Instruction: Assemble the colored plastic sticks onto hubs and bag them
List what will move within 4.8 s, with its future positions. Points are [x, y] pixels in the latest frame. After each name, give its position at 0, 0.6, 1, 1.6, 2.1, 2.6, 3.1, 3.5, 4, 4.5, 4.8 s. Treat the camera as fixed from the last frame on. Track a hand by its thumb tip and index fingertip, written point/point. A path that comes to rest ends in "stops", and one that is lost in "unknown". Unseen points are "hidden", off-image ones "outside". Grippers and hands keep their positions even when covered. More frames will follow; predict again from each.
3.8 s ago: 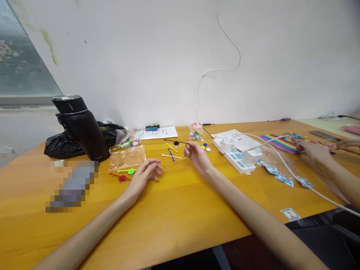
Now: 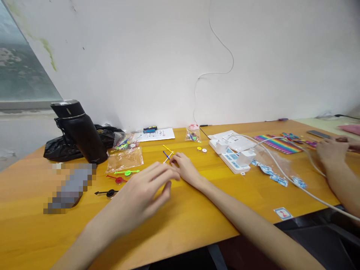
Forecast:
blue arrow stick: [168, 157] [168, 149] [162, 154] [158, 162] [157, 163] [155, 162] [158, 159] [168, 146] [163, 148] [147, 166] [129, 173]
blue round hub: hidden [161, 177] [161, 167] [160, 163] [159, 164] [155, 163] [158, 160] [168, 147] [163, 149] [148, 168] [130, 175]
left hand: [169, 187]/[178, 182] [163, 178]/[162, 178] [162, 168]/[163, 164] [161, 166]/[161, 159] [159, 165]/[160, 161] [156, 163]/[158, 160] [156, 161]/[159, 156] [163, 168]/[166, 168] [168, 175]/[171, 178] [173, 190]/[178, 195] [173, 190]/[178, 195]
right hand: [173, 163]/[170, 164] [175, 155]/[173, 153] [169, 157]/[171, 162] [165, 163]/[167, 166] [163, 166]/[166, 170] [164, 166]/[165, 171] [162, 170]/[164, 174] [172, 156]/[173, 159] [171, 157]/[171, 160] [157, 166]/[158, 172] [140, 178]/[142, 181]

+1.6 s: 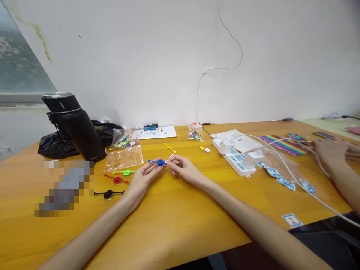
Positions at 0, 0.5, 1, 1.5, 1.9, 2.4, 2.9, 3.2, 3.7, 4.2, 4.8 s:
blue arrow stick: [159, 162] [158, 163] [156, 162] [159, 159] [170, 145] [165, 147] [147, 166] [128, 173] [114, 183] [119, 186] [119, 186]
blue round hub: [160, 163] [159, 164] [156, 162] [159, 160] [170, 146] [165, 148] [148, 168] [128, 175] [114, 185] [119, 187] [119, 187]
white round hub: [207, 150] [207, 150] [207, 150] [207, 150] [207, 150] [207, 150] [207, 150] [207, 150] [207, 150] [207, 150] [189, 156]
left hand: [162, 167]/[161, 158] [160, 165]/[161, 160] [157, 163]/[159, 159] [157, 161]/[159, 155] [164, 168]/[167, 168] [170, 177]/[173, 180] [175, 192]/[180, 197] [175, 193]/[180, 198] [173, 195]/[180, 199] [174, 194]/[180, 198] [175, 193]/[180, 198]
right hand: [167, 163]/[168, 166] [164, 167]/[167, 170] [165, 167]/[167, 172] [164, 170]/[166, 175] [174, 155]/[175, 159] [173, 157]/[172, 160] [157, 166]/[159, 172] [140, 179]/[141, 182] [128, 188]/[129, 191] [151, 166]/[150, 169] [207, 151]/[205, 145]

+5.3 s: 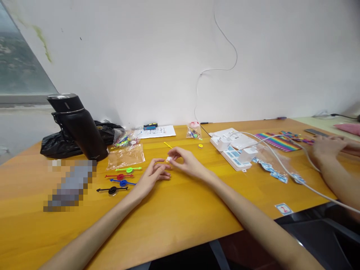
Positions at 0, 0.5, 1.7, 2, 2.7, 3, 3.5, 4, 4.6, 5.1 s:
white arrow stick: [171, 153] [172, 152] [168, 152] [171, 150] [164, 161] [161, 162] [161, 162] [161, 163] [159, 159] [167, 144]
white round hub: [169, 159] [166, 166] [163, 164] [164, 162] [164, 163] [163, 163] [164, 163] [164, 164] [160, 161] [166, 144]
left hand: [166, 165]/[165, 162] [169, 168]/[166, 166] [165, 163]/[166, 161] [163, 163]/[165, 159] [165, 165]/[167, 159] [166, 164]/[167, 160] [165, 163]/[168, 160] [165, 164]/[168, 160] [160, 160]/[163, 158] [160, 160]/[164, 155]
right hand: [171, 160]/[169, 156] [168, 161]/[164, 162] [171, 156]/[168, 155] [173, 152]/[171, 153] [166, 162]/[167, 161] [164, 164]/[166, 162] [163, 164]/[164, 156] [163, 167]/[162, 167] [164, 163]/[163, 165] [171, 153]/[170, 156]

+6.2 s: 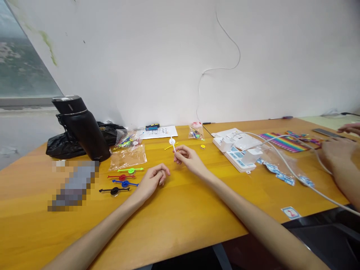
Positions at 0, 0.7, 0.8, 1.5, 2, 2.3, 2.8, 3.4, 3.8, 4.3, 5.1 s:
white arrow stick: [173, 143] [166, 147] [165, 149] [121, 164] [107, 172] stops
white round hub: [172, 142] [166, 148] [164, 151] [121, 165] [106, 173] stops
yellow round hub: [202, 146] [202, 146] [202, 146] [202, 146] [202, 146] [202, 146] [196, 150] [187, 154] [179, 158] [165, 168] [166, 168]
left hand: [166, 174]/[169, 175] [166, 176]/[171, 176] [166, 176]/[171, 177] [166, 180]/[175, 183] [164, 181]/[166, 183] [167, 180]/[172, 185] [168, 179]/[175, 183] [168, 178]/[174, 182] [167, 174]/[170, 169] [169, 170]/[167, 165] [172, 171]/[171, 168]
right hand: [174, 153]/[174, 152] [174, 152]/[173, 155] [173, 154]/[172, 158] [131, 164]/[135, 168] [115, 173]/[118, 176] [128, 160]/[125, 164] [192, 149]/[188, 150] [199, 150]/[196, 145] [178, 160]/[177, 156] [167, 171]/[165, 165] [172, 160]/[170, 162]

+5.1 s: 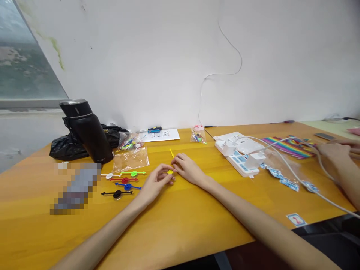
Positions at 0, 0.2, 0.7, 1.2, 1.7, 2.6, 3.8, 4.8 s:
yellow arrow stick: [173, 155] [174, 161] [180, 152] [177, 152] [180, 159] [172, 159] [169, 163] [166, 167]
left hand: [175, 175]/[174, 171] [173, 174]/[175, 172] [175, 176]/[174, 171] [175, 176]/[175, 171] [174, 174]/[174, 169] [169, 167]/[171, 164] [167, 167]/[168, 162] [169, 169]/[169, 162]
right hand: [175, 164]/[173, 165] [178, 164]/[178, 163] [182, 159]/[181, 159] [178, 161]/[174, 153] [184, 158]/[183, 159] [176, 161]/[174, 158] [175, 163]/[173, 162] [171, 168]/[170, 168]

